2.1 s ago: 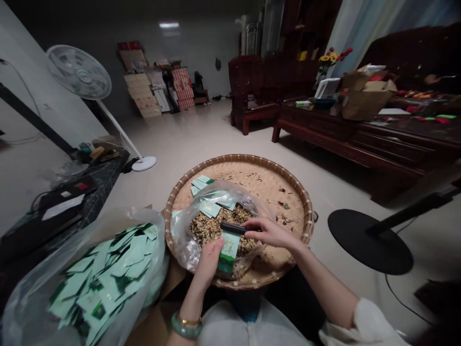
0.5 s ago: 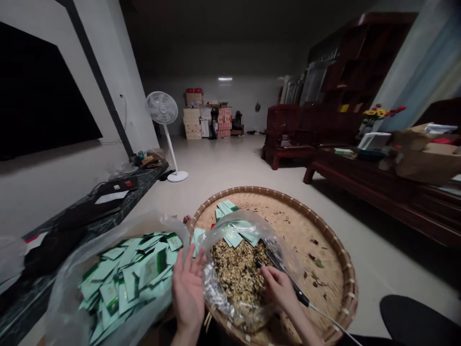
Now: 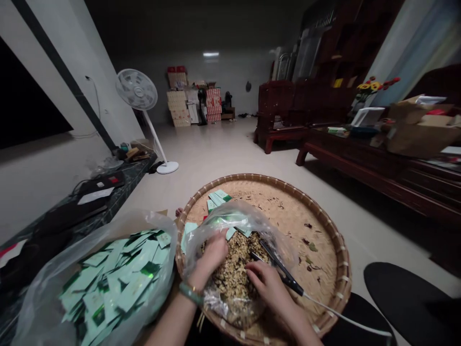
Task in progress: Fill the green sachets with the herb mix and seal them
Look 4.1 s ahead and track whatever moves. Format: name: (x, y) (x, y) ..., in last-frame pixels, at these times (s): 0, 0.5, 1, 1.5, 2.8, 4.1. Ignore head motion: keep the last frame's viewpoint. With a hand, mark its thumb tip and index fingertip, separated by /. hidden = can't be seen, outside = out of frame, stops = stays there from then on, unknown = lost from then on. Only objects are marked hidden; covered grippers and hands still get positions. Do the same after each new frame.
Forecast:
green sachet: hidden hidden (246, 285) (242, 271) (230, 270) (204, 258)
right hand: (249, 271)/(244, 272) (254, 273)/(247, 273) (251, 270)/(244, 252) (256, 265)/(249, 266) (258, 259)/(247, 263) (243, 291)/(238, 265)

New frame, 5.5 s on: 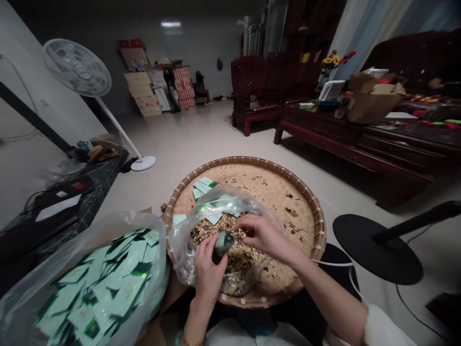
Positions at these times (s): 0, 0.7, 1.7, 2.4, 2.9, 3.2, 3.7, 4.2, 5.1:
green sachet: (223, 245) (224, 246) (204, 245) (212, 244) (223, 243) (223, 244) (222, 250) (221, 250) (224, 254)
left hand: (221, 251)/(220, 234) (226, 250)/(222, 232) (208, 248)/(201, 233) (214, 249)/(208, 232) (225, 247)/(220, 230) (224, 249)/(219, 232) (222, 253)/(219, 235) (225, 255)/(219, 234) (228, 256)/(224, 237)
right hand: (244, 238)/(233, 234) (236, 241)/(221, 224) (227, 251)/(216, 240) (234, 240)/(230, 237) (233, 237)/(223, 227) (234, 245)/(226, 231) (237, 238)/(231, 239) (231, 259)/(230, 263) (233, 255)/(230, 254)

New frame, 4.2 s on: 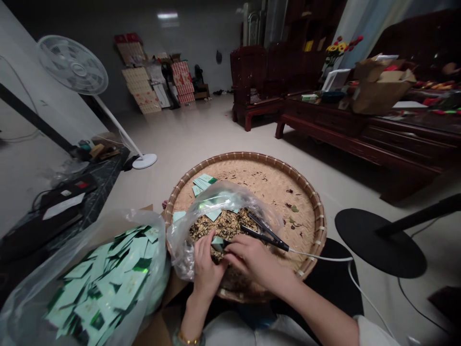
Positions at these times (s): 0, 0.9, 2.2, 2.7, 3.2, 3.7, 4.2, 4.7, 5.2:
black handheld heat sealer: (267, 235) (267, 235) (267, 235) (267, 235) (267, 235) (267, 235) (261, 230) (257, 225) (242, 239)
green sachet: (218, 247) (222, 250) (218, 253) (227, 254) (231, 257) (235, 262) (222, 245) (224, 254) (231, 264)
left hand: (223, 251)/(217, 231) (226, 252)/(221, 234) (225, 254)/(217, 233) (225, 246)/(227, 245) (231, 247)/(229, 248) (244, 266)/(238, 260) (230, 247)/(228, 245) (229, 248)/(232, 252) (228, 245)/(235, 257)
right hand: (228, 255)/(227, 259) (231, 251)/(228, 251) (230, 258)/(230, 258) (234, 240)/(229, 226) (229, 235)/(230, 234) (223, 239)/(233, 242) (258, 234)/(252, 220) (255, 235)/(250, 217) (242, 245)/(234, 236)

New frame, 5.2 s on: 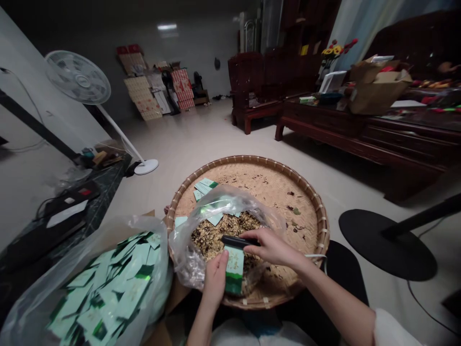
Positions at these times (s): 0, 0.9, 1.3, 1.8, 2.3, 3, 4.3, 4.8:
black handheld heat sealer: (243, 243) (244, 241) (246, 242) (259, 236) (264, 240) stops
green sachet: hidden hidden hidden hidden hidden (209, 232) (228, 250) (233, 256)
left hand: (230, 250)/(237, 262) (230, 251)/(234, 268) (232, 251)/(233, 269) (226, 251)/(230, 267) (224, 258)/(226, 275) (203, 243)/(199, 235) (218, 252)/(219, 246) (227, 265)/(223, 243)
right hand: (244, 250)/(236, 241) (245, 250)/(237, 241) (246, 249)/(241, 242) (261, 243)/(256, 231) (225, 235)/(230, 248) (222, 227)/(218, 229) (236, 250)/(235, 249) (235, 251)/(233, 265)

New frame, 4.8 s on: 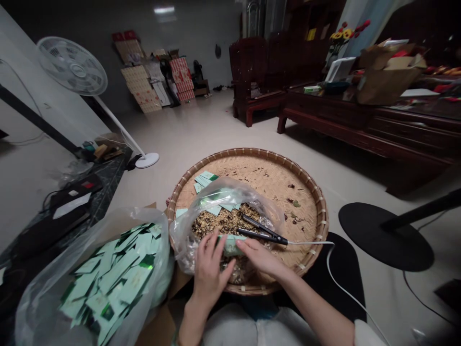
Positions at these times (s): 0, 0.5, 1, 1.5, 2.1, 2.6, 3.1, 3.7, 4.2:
green sachet: (232, 245) (220, 246) (209, 243) (207, 244) (212, 242) (221, 239) (227, 240) (221, 243) (209, 242)
left hand: (226, 254)/(222, 233) (218, 254)/(218, 235) (213, 250)/(206, 233) (211, 250)/(205, 233) (215, 249)/(209, 233) (220, 245)/(219, 228) (227, 246)/(226, 228) (225, 246)/(217, 229) (215, 243)/(206, 228)
right hand: (234, 241)/(233, 254) (247, 233)/(240, 241) (239, 240)/(224, 233) (232, 240)/(221, 228) (232, 242)/(222, 235) (242, 232)/(231, 227) (244, 233)/(230, 228) (232, 249)/(224, 226) (239, 238)/(233, 239)

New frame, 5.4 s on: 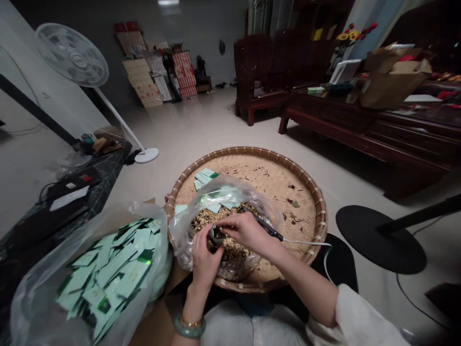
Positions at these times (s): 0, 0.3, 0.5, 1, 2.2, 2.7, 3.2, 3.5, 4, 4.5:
green sachet: (215, 237) (215, 238) (214, 239) (218, 239) (230, 247) (224, 251) (227, 255) (230, 255) (228, 255) (225, 251)
left hand: (217, 241)/(212, 225) (218, 241)/(213, 225) (218, 241)/(212, 226) (222, 243)/(213, 225) (228, 240)/(230, 239) (237, 252)/(234, 240) (224, 255)/(221, 227) (223, 256)/(226, 229) (225, 255)/(226, 228) (231, 252)/(219, 224)
right hand: (221, 231)/(210, 228) (219, 231)/(208, 229) (225, 226)/(218, 224) (226, 240)/(226, 243) (236, 237)/(246, 242) (232, 248)/(231, 246) (233, 255)/(233, 256) (234, 252)/(233, 250) (231, 249)/(231, 250) (235, 248)/(233, 248)

